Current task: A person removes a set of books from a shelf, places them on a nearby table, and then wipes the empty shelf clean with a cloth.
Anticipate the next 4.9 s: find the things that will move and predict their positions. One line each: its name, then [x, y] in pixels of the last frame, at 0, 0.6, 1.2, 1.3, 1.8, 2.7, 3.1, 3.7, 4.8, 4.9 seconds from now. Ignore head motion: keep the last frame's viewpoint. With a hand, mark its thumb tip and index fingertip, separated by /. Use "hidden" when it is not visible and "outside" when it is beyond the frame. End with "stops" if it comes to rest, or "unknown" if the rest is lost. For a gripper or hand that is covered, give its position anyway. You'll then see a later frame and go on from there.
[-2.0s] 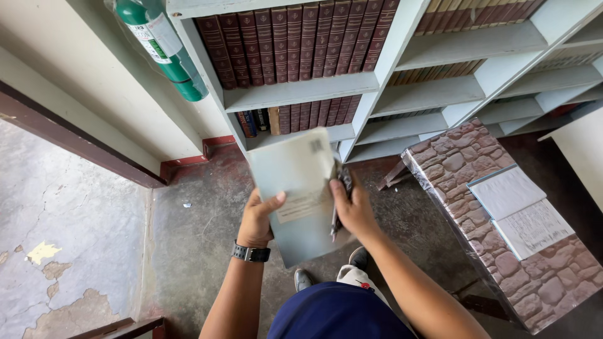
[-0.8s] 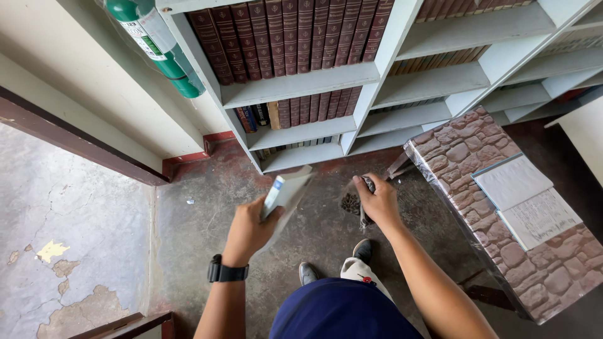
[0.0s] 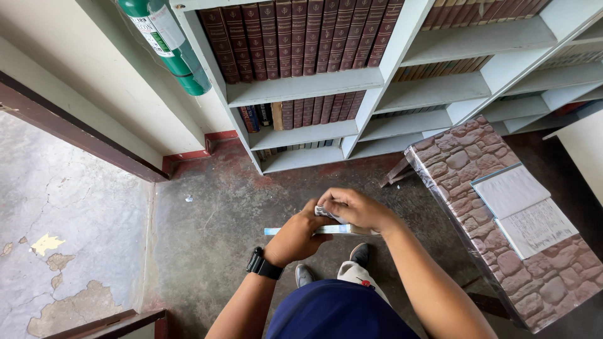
blue paperback book: [316, 230] [330, 234] [336, 218] [334, 221] [304, 209] [356, 223] [366, 232] [372, 243] [375, 194] [375, 191]
patterned gray-pink cloth: [327, 210] [335, 205] [301, 191] [294, 183] [261, 186] [330, 196] [343, 205] [354, 217] [329, 218] [328, 217]
left hand: [335, 243]/[337, 231] [331, 243]/[326, 234] [308, 228]/[304, 221] [298, 219]/[296, 218] [275, 216]/[271, 224] [345, 232]/[335, 225] [359, 239]/[348, 231] [373, 255]/[360, 246] [326, 247]/[332, 214] [326, 242]/[321, 208]
right hand: [323, 209]/[319, 214] [341, 237]/[332, 223] [372, 218]/[366, 207] [373, 219]/[370, 202] [383, 227]/[379, 216] [377, 200]/[387, 218] [382, 222]/[381, 194] [385, 250]/[377, 240] [396, 218]/[399, 214] [393, 214]/[398, 209]

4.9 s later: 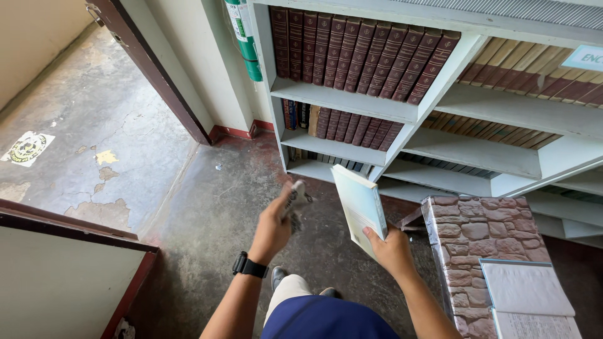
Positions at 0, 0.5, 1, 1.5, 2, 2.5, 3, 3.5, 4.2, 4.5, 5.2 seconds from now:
blue paperback book: [360, 207] [364, 220] [360, 219] [356, 220] [361, 221] [364, 219] [360, 186] [349, 164] [347, 137] [369, 73] outside
patterned gray-pink cloth: [297, 201] [259, 175] [273, 182] [271, 194] [285, 198] [298, 198] [309, 213] [333, 227] [347, 207] [352, 128] outside
left hand: [286, 222]/[294, 190] [248, 179]/[242, 165] [263, 178]/[264, 181] [270, 210]/[266, 203] [283, 214]/[279, 204] [295, 213]/[291, 196] [303, 219]/[310, 188] [347, 187]/[349, 172] [338, 175]/[356, 155] [332, 80]/[349, 87] outside
right hand: [367, 233]/[376, 234] [366, 233]/[374, 231] [362, 233]/[371, 232] [357, 233]/[366, 233] [363, 233]/[371, 235] [366, 232]/[375, 232] [360, 222]/[369, 228] [338, 209]/[349, 175] [360, 183]/[364, 151] [412, 104]/[360, 81] outside

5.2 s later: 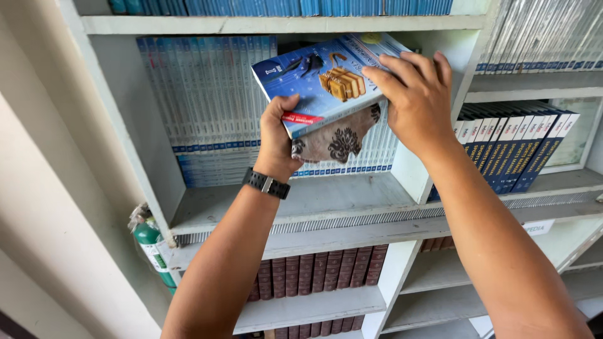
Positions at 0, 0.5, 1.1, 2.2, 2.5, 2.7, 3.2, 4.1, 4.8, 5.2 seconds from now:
blue paperback book: [330, 83] [361, 54] [379, 46] [376, 46] [376, 47] [376, 45] [376, 45] [376, 45] [376, 45] hidden
patterned gray-pink cloth: [334, 139] [334, 105] [340, 107] [334, 92] [335, 98] [333, 132] [335, 125] [324, 131] [362, 244] [358, 266]
left hand: [300, 102]/[311, 94] [298, 64]/[317, 83] [330, 46]/[309, 52] [320, 46]/[319, 52] [319, 56]/[314, 50] [343, 100]/[302, 53] [354, 82]/[310, 64] [347, 77]/[312, 69] [351, 226]/[358, 220] [325, 302]/[323, 277]
right hand: [399, 91]/[369, 76] [414, 62]/[398, 47] [385, 76]/[398, 41] [371, 76]/[394, 41] [375, 80]/[409, 44] [375, 95]/[403, 58] [370, 102]/[405, 67] [346, 118]/[375, 78] [358, 232]/[356, 216] [360, 246]/[362, 219]

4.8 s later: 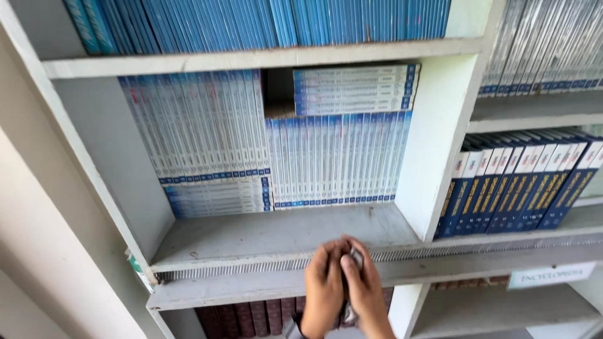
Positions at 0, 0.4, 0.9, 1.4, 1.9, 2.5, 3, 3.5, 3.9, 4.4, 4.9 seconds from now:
patterned gray-pink cloth: [351, 278] [345, 302] [382, 201] [275, 220] [250, 218] [166, 272] [245, 248] [405, 268] [387, 265] outside [229, 288]
left hand: [338, 258]/[347, 250] [314, 338]/[313, 310] [260, 311]/[262, 306] [233, 326]/[218, 302] outside outside outside outside outside outside outside
right hand: [346, 264]/[347, 245] [348, 280]/[351, 250] [361, 213]/[383, 209] [302, 240]/[285, 226] [247, 234]/[253, 223] [181, 289]/[169, 291] [248, 262]/[224, 244] [425, 309]/[429, 286] [382, 291]/[377, 269] outside [237, 315]/[212, 298]

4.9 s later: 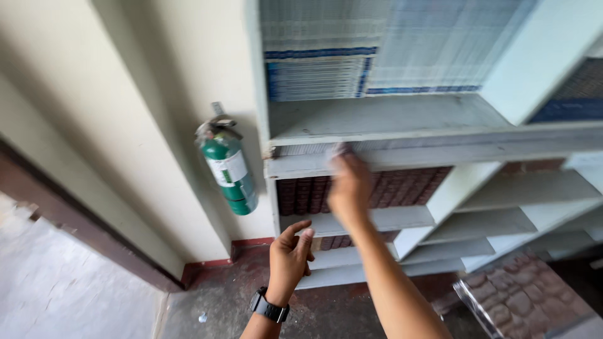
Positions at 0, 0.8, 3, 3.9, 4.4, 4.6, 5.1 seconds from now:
patterned gray-pink cloth: [341, 156] outside [377, 203] [447, 131] [414, 106] [403, 109] [403, 109]
set of navy Sports Manual books: [573, 94] [573, 94] [573, 94] [573, 94] [573, 94] [573, 94] [589, 66]
left hand: [311, 237]/[314, 230] [398, 266]/[395, 264] [424, 283]/[415, 276] [502, 147]/[518, 117] [456, 125]/[447, 94] [534, 99]/[543, 70] outside
right hand: [348, 179]/[328, 164] outside [433, 208]/[412, 203] [570, 191]/[564, 177] outside outside outside

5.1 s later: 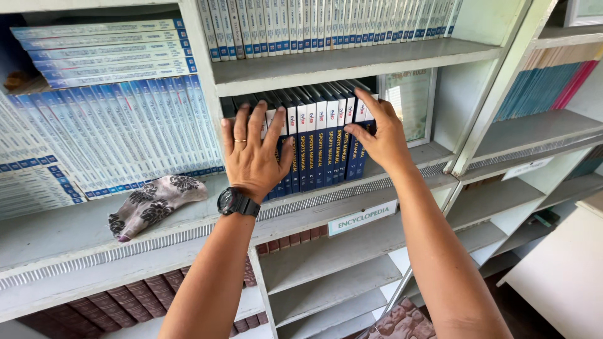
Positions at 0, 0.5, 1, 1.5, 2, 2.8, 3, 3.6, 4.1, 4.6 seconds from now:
left hand: [289, 142]/[284, 113] [289, 142]/[280, 111] [289, 141]/[282, 111] [292, 142]/[281, 111] [292, 140]/[279, 109] [304, 215]/[298, 182] [306, 217]/[299, 183] [312, 223]/[307, 194] [300, 215]/[276, 187] [296, 213]/[273, 188]
right hand: [344, 129]/[357, 91] [358, 121]/[361, 93] [347, 150]/[368, 122] [345, 158]/[363, 135] [348, 154]/[352, 130] [340, 185]/[360, 142] [341, 185]/[362, 142] [343, 186]/[360, 150] stops

